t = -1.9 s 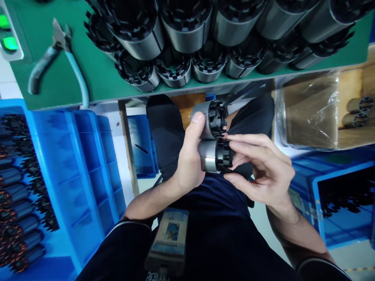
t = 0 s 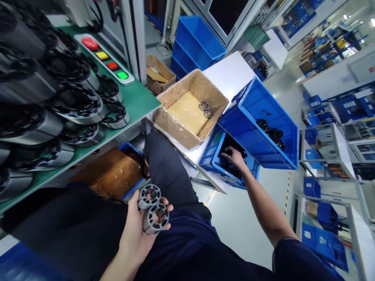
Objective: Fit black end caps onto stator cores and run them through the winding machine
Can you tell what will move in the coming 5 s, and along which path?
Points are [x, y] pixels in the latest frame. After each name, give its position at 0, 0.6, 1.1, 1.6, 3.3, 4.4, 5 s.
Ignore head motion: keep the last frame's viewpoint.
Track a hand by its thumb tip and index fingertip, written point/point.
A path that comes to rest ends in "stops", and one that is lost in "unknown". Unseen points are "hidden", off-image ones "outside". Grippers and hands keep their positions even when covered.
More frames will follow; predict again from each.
steel stator core: [149, 197] [141, 201] [117, 220] [83, 248] [56, 250] hidden outside
steel stator core: [156, 219] [153, 228] [130, 251] outside outside hidden outside
black plastic end cap: hidden [166, 181] [115, 223] [101, 240] [78, 236] hidden outside
black plastic end cap: hidden [180, 179] [138, 217] [126, 234] [141, 222] [108, 263] [104, 271]
left hand: [144, 192]/[157, 195] [139, 208]/[143, 187] unknown
right hand: [220, 151]/[225, 151] [174, 177]/[168, 173] [120, 247]/[111, 238] [117, 259]/[81, 236] [130, 245]/[119, 208] outside/[93, 267] outside/[85, 279]

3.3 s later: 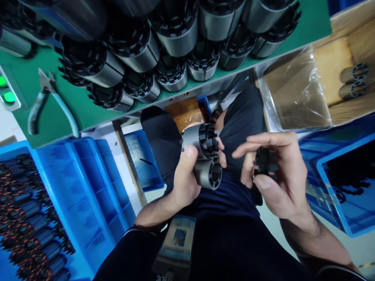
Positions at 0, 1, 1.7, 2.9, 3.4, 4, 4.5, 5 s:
steel stator core: [196, 140] hidden [166, 160] hidden hidden hidden hidden hidden
steel stator core: [207, 173] hidden [197, 177] hidden hidden hidden hidden hidden
steel stator core: [354, 74] [354, 74] [354, 74] [354, 74] [354, 74] [354, 74] [354, 74] [358, 62]
black plastic end cap: [209, 140] hidden [180, 160] hidden hidden hidden hidden hidden
black plastic end cap: [265, 164] [216, 174] [214, 177] hidden hidden hidden hidden hidden
right hand: [240, 175]/[244, 138] [211, 190]/[217, 169] [214, 192]/[215, 173] [255, 155]/[239, 152] [300, 151]/[287, 145] outside outside outside

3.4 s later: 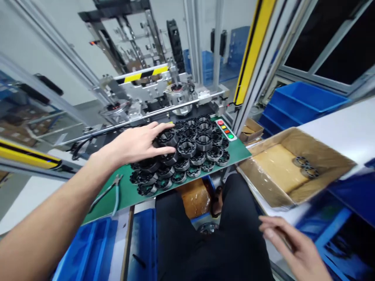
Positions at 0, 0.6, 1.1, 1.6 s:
left hand: [175, 149]/[170, 124] [317, 178]/[306, 156] [302, 170]/[312, 162] [295, 164]/[299, 159]
right hand: [262, 227]/[259, 222] outside outside outside

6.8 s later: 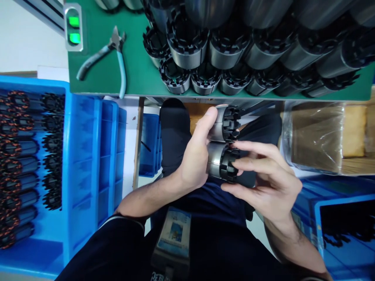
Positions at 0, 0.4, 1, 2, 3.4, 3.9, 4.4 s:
steel stator core: [219, 123] [218, 124] [221, 127] [252, 176] [228, 146] [197, 142] [211, 144]
steel stator core: [215, 159] [215, 159] [221, 162] [245, 196] hidden [197, 164] [209, 165]
black plastic end cap: [231, 124] [231, 124] [233, 126] hidden [218, 141] [187, 139] [201, 141]
black plastic end cap: hidden hidden hidden hidden [240, 152] [211, 143] [224, 146]
black plastic end cap: hidden hidden hidden hidden [269, 173] [226, 166] [239, 167]
left hand: [216, 101]/[237, 111] [213, 90]/[236, 112] [218, 103]/[234, 113] [256, 169]/[260, 181] [246, 173]/[242, 133] [193, 145]/[205, 135] [210, 146]/[219, 132]
right hand: [219, 183]/[231, 164] [218, 187]/[231, 172] [217, 179]/[231, 151] [320, 202]/[319, 197] [243, 155]/[247, 144] [204, 167]/[221, 122] [215, 165]/[230, 134]

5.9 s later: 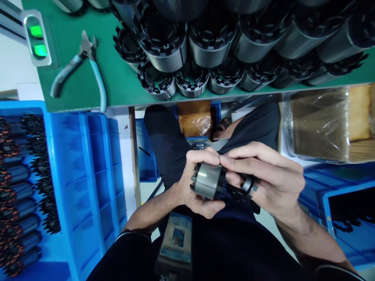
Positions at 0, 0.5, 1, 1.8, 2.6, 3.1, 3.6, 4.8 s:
steel stator core: [207, 180] [193, 141] [183, 148] [154, 166] [158, 171] [168, 163] outside hidden
steel stator core: hidden [203, 168] [198, 170] [183, 174] [182, 185] [181, 185] outside hidden
black plastic end cap: [223, 183] [201, 139] [191, 146] [162, 166] [166, 170] [177, 159] outside hidden
black plastic end cap: [246, 188] [233, 163] [213, 166] [208, 171] [203, 182] [189, 180] outside hidden
left hand: [223, 216]/[211, 163] [186, 131]/[209, 147] unknown
right hand: [222, 173]/[216, 159] [233, 172]/[231, 156] [219, 161]/[215, 152] [205, 186]/[209, 162] [200, 196]/[202, 171] unknown

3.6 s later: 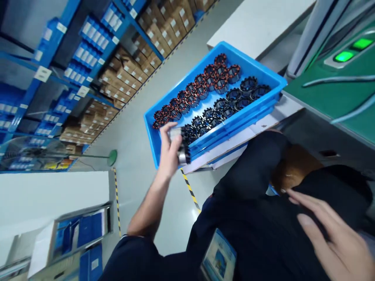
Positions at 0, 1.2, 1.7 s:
left hand: [183, 134]/[181, 127] [179, 134]/[172, 127] [218, 128]/[211, 112]

